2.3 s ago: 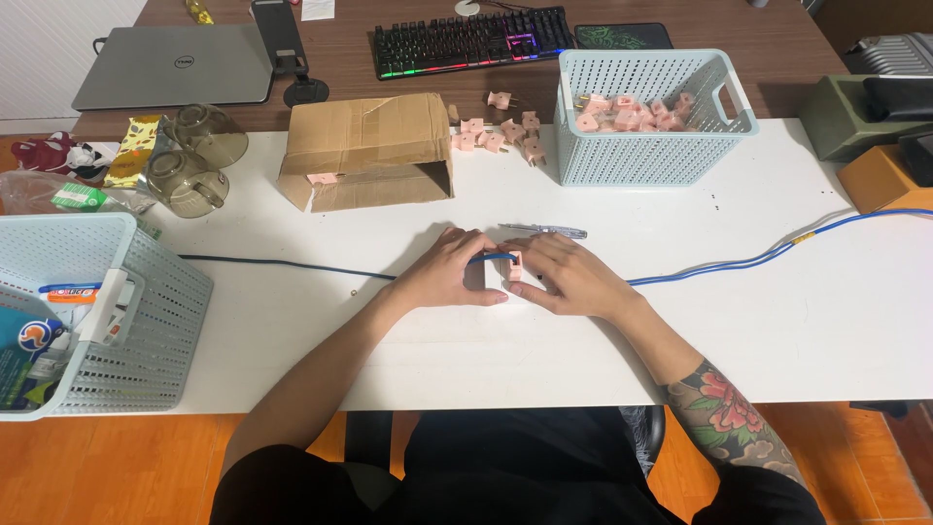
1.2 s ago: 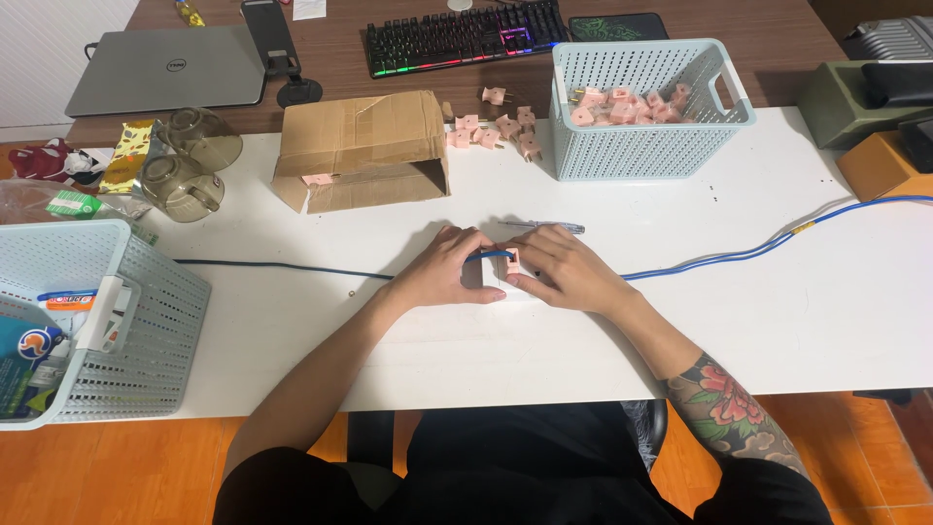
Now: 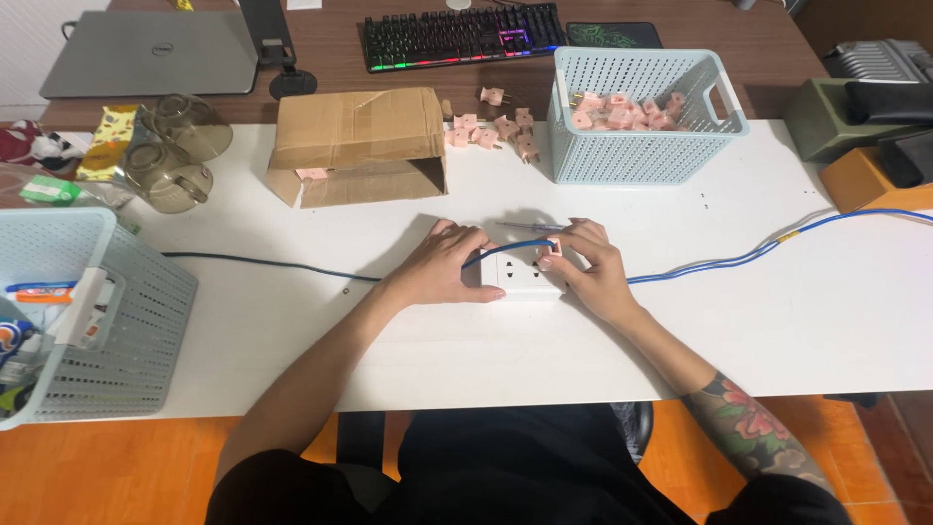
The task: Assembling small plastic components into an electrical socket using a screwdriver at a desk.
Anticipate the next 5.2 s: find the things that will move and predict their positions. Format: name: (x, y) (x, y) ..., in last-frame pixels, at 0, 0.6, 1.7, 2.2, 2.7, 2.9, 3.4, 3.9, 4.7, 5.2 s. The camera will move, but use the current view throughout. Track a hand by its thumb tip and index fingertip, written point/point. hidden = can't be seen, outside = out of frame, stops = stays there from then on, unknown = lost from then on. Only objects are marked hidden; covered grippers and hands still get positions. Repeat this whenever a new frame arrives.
pink plug with blue cord: (554, 246) (548, 251) (545, 266) stops
clear-handled tester screwdriver: (542, 226) (542, 226) (542, 226) (534, 225) (535, 233) (522, 233) (537, 234) stops
left hand: (499, 300)/(488, 254) (499, 300)/(488, 252) (499, 303)/(489, 254) (497, 302)/(489, 256) (536, 306)/(534, 243) (650, 394)/(649, 371) (589, 436)/(633, 436) (640, 513)/(674, 503) (615, 490)/(656, 486) outside/(694, 523)
right hand: (542, 261)/(543, 246) (531, 261)/(535, 248) (550, 211)/(548, 190) (536, 225)/(540, 216) (526, 242)/(535, 229) stops

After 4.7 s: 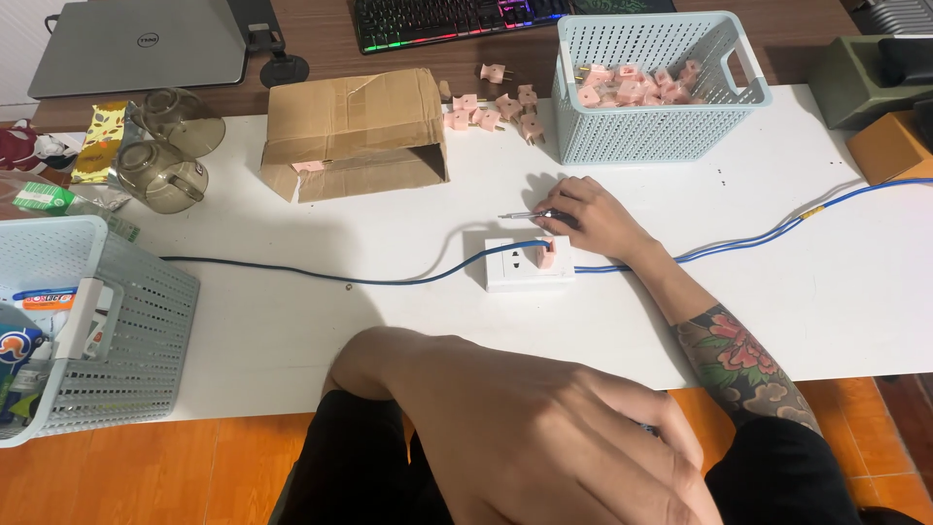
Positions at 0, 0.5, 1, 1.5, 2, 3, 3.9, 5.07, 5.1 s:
left hand: outside/(658, 510) outside outside outside outside outside outside (534, 224)/(539, 225) (530, 223)/(531, 224)
right hand: (531, 222)/(539, 211) (532, 222)/(537, 211) (532, 222)/(537, 210) (531, 222)/(535, 210) (537, 222)/(534, 214) (536, 222)/(533, 213) (537, 222)/(533, 213) (548, 196)/(548, 184) (549, 198)/(549, 187)

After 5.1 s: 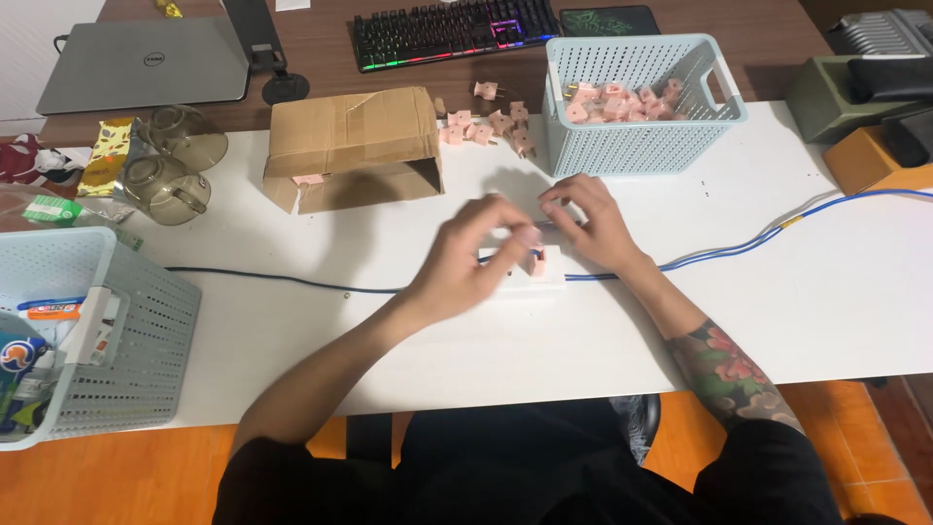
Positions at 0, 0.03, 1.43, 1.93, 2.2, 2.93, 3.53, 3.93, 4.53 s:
clear-handled tester screwdriver: (547, 225) (547, 225) (547, 225) (547, 225) (547, 225) (547, 225) (547, 225) (534, 222) (527, 231)
left hand: (529, 238)/(534, 238) (525, 237)/(527, 238) (507, 257)/(501, 264) (511, 261)/(504, 261) (507, 257)/(506, 253) (510, 259)/(507, 249) (516, 292)/(512, 237) stops
right hand: (543, 210)/(543, 198) (544, 212)/(544, 201) (513, 262)/(513, 255) (515, 261)/(516, 255) (515, 262)/(516, 256) (524, 254)/(520, 266) (556, 212)/(542, 218) (537, 224)/(535, 215) (527, 235)/(530, 229)

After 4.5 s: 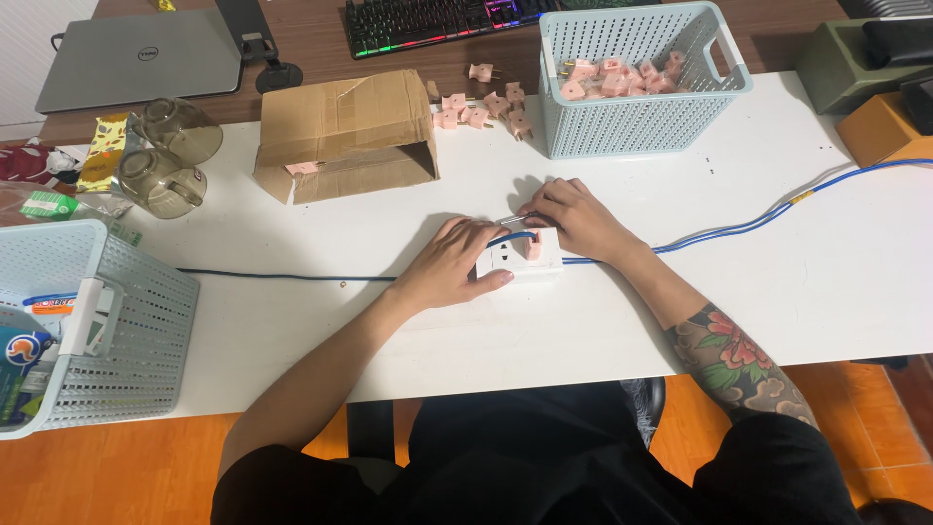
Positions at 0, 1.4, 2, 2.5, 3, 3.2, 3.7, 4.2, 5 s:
right hand: (524, 223)/(527, 217) (522, 223)/(525, 214) (522, 223)/(525, 213) (522, 223)/(524, 214) (521, 223)/(524, 212) (522, 223)/(525, 212) (523, 222)/(525, 213) (522, 223)/(524, 213) (535, 223)/(541, 200)

